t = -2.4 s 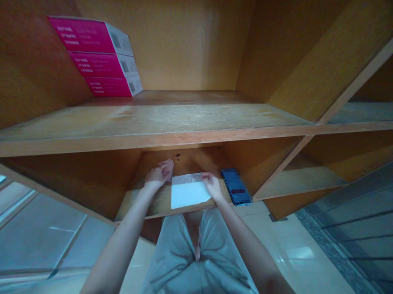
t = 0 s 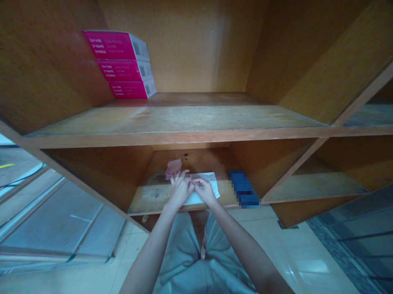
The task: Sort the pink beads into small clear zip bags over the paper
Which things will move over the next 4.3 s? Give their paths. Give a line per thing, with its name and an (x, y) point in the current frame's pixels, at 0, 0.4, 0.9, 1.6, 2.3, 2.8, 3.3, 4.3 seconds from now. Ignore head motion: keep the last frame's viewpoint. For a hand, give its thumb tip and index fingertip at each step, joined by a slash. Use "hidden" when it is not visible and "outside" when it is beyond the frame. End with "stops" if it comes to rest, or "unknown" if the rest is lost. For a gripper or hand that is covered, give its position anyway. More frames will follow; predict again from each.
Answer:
small clear zip bag: (190, 181) (191, 180) (192, 178) (186, 182) (182, 181) stops
left hand: (192, 183)/(193, 184) (191, 184)/(192, 185) (190, 182)/(191, 183) (179, 178)/(182, 180) (187, 191)/(187, 188) (184, 190)/(184, 178) (179, 188)/(178, 185) (188, 188)/(188, 179)
right hand: (195, 185)/(191, 184) (196, 185)/(193, 185) (197, 183)/(192, 183) (190, 185)/(190, 179) (188, 182)/(185, 177) (187, 184)/(184, 180) (198, 169)/(195, 166) (196, 170)/(187, 169)

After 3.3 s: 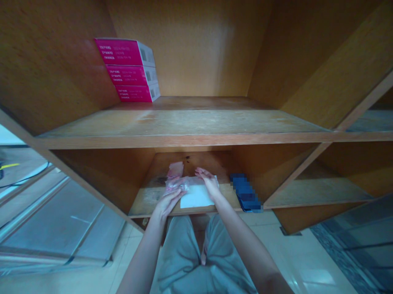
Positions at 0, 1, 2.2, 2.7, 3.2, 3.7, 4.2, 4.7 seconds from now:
few pink beads: hidden (191, 176) (192, 177) (192, 179) (192, 187) (192, 188) (192, 190) hidden
left hand: (180, 191)/(180, 187) (189, 191)/(190, 182) (190, 191)/(189, 182) (187, 189)/(187, 181) stops
right hand: (200, 172)/(196, 169) (198, 173)/(188, 172) (199, 173)/(190, 173) (199, 173)/(191, 173) (199, 173)/(193, 172) (200, 174)/(195, 173) stops

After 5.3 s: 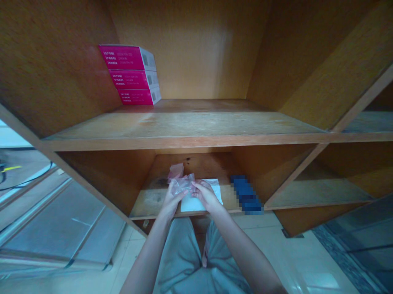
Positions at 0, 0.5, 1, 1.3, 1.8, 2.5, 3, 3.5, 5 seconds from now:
small clear zip bag: (183, 185) (188, 187) (190, 191) (190, 192) (190, 195) (190, 198) (190, 201) (190, 202) (192, 194)
left hand: (186, 190)/(180, 176) (184, 189)/(185, 182) (187, 187)/(188, 187) (187, 187)/(189, 188) (188, 188)/(190, 188) (186, 190)/(186, 192) (188, 190)/(188, 193) (188, 192)/(187, 195) (184, 187)/(187, 188)
right hand: (194, 183)/(194, 183) (198, 180)/(199, 179) (195, 183)/(195, 182) (193, 186)/(195, 186) (195, 186)/(196, 188) (194, 188)/(195, 193) (192, 189)/(192, 191) (191, 193)/(189, 193) (198, 184)/(196, 178)

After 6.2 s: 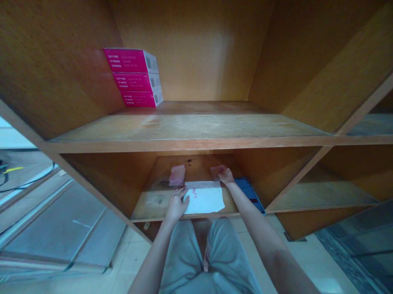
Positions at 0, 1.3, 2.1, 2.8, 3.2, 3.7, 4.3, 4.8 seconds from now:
small clear zip bag: hidden hidden (178, 174) (178, 174) (172, 170) (181, 182) (181, 186) (179, 186)
left hand: (188, 197)/(189, 190) (188, 196)/(189, 190) (181, 191)/(184, 185) (177, 179)/(178, 178) (170, 170)/(171, 169) (171, 183)/(171, 183) (171, 186)/(171, 185) (175, 188)/(168, 184)
right hand: (219, 170)/(217, 169) (205, 182)/(202, 178) (205, 185)/(202, 180) (205, 184)/(202, 181) (205, 184)/(202, 181) (206, 184)/(202, 181) (204, 183)/(201, 180) (190, 186)/(187, 185)

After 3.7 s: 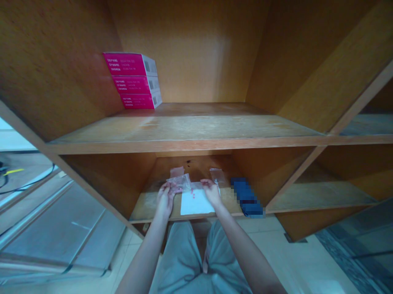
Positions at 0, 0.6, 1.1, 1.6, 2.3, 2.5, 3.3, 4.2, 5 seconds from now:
left hand: (170, 184)/(169, 184) (170, 187)/(170, 186) (173, 189)/(167, 185) (173, 191)/(173, 191) (177, 191)/(177, 191) (176, 190)/(177, 191) (176, 190)/(177, 190) (179, 191)/(179, 189) (179, 191)/(180, 190)
right hand: (204, 185)/(200, 182) (202, 183)/(200, 180) (188, 186)/(185, 185) (184, 185)/(182, 186) (180, 189)/(176, 192) (179, 190)/(176, 192) (181, 190)/(176, 192) (183, 189)/(179, 193) (183, 190)/(180, 194)

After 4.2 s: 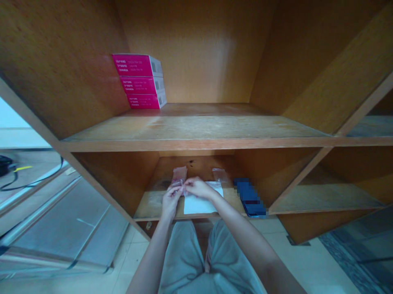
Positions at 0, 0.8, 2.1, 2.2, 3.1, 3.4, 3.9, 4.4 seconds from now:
right hand: (186, 188)/(183, 192) (187, 189)/(183, 193) (185, 190)/(182, 192) (185, 190)/(182, 192) (180, 189)/(182, 192) (183, 190)/(183, 192) (181, 189)/(182, 191) (185, 184)/(187, 182)

